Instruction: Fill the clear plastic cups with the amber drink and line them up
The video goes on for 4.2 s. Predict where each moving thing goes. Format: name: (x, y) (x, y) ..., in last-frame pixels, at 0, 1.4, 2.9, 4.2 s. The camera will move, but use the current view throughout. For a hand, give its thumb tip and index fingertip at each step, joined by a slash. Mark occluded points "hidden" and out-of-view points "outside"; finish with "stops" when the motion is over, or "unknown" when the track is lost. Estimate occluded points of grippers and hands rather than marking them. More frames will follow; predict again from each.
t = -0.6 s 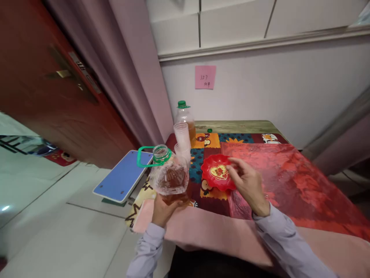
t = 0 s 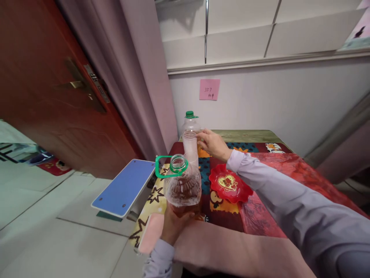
large open juice bottle with pink label and green handle: (183, 189) (183, 188) (207, 212) (207, 212)
clear plastic cup: hidden (208, 136) (237, 186) (234, 177)
left hand: (192, 210)/(181, 195) (193, 208)/(176, 192) (267, 194)/(259, 213) (255, 141)/(262, 180)
right hand: (199, 142)/(194, 138) (214, 139)/(214, 142) (273, 187)/(272, 215) (324, 142)/(287, 175)

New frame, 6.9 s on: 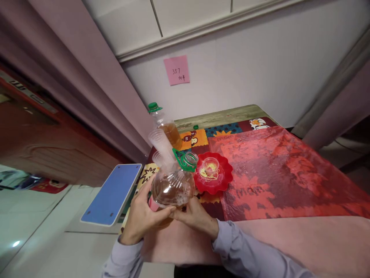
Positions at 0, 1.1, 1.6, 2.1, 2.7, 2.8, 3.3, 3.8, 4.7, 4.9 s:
large open juice bottle with pink label and green handle: (172, 188) (171, 193) (167, 195) (164, 198) (163, 199) (163, 199) (166, 197) (165, 198) (167, 195) (167, 195)
left hand: (172, 204)/(159, 173) (166, 208)/(153, 179) (150, 210)/(154, 191) (139, 208)/(142, 196) (134, 205)/(142, 194) (134, 205)/(143, 194) (132, 201)/(142, 194) (131, 202)/(141, 194) (129, 199)/(140, 190) (129, 200)/(141, 190)
right hand: (163, 217)/(165, 188) (182, 200)/(193, 164) (183, 197)/(192, 164) (186, 192)/(192, 163) (185, 190)/(189, 166) (184, 191)/(189, 166) (187, 188)/(191, 165) (186, 188)/(191, 167) (189, 185)/(193, 165) (190, 184)/(192, 165)

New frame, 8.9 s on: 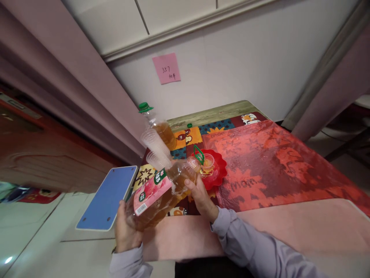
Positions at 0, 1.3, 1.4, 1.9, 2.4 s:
left hand: (125, 199)/(139, 190) (135, 199)/(147, 192) (130, 200)/(141, 193) (174, 210)/(148, 180) (162, 212)/(134, 187)
right hand: (186, 179)/(188, 160) (180, 190)/(188, 162) (178, 195)/(185, 165) (167, 212)/(176, 171) (204, 175)/(206, 164)

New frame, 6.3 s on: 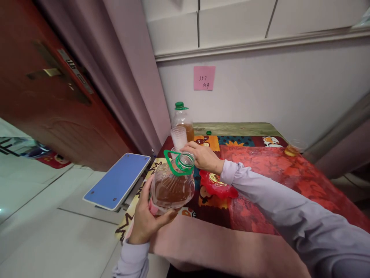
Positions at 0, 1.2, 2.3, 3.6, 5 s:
large open juice bottle with pink label and green handle: (172, 188) (172, 187) (172, 187) (176, 186) (185, 189)
clear plastic cup: hidden hidden (194, 147) (223, 172) (225, 171)
left hand: (173, 206)/(154, 176) (174, 206)/(154, 176) (173, 205)/(154, 175) (176, 204)/(157, 174) (132, 195)/(149, 190)
right hand: (187, 157)/(180, 152) (193, 155)/(190, 155) (195, 149)/(195, 151) (223, 176)/(221, 170) (210, 185)/(201, 168)

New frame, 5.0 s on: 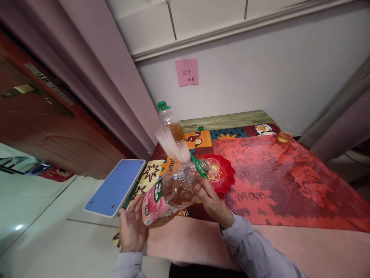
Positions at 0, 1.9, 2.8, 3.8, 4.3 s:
large open juice bottle with pink label and green handle: (173, 192) (164, 200) (166, 196) stops
left hand: (121, 204)/(141, 196) (133, 205)/(138, 197) (134, 200)/(140, 190) (137, 199)/(143, 190) (138, 198)/(142, 192)
right hand: (193, 186)/(186, 169) (198, 174)/(186, 166) (200, 172)/(189, 163) (202, 170)/(191, 162) (203, 170)/(190, 162)

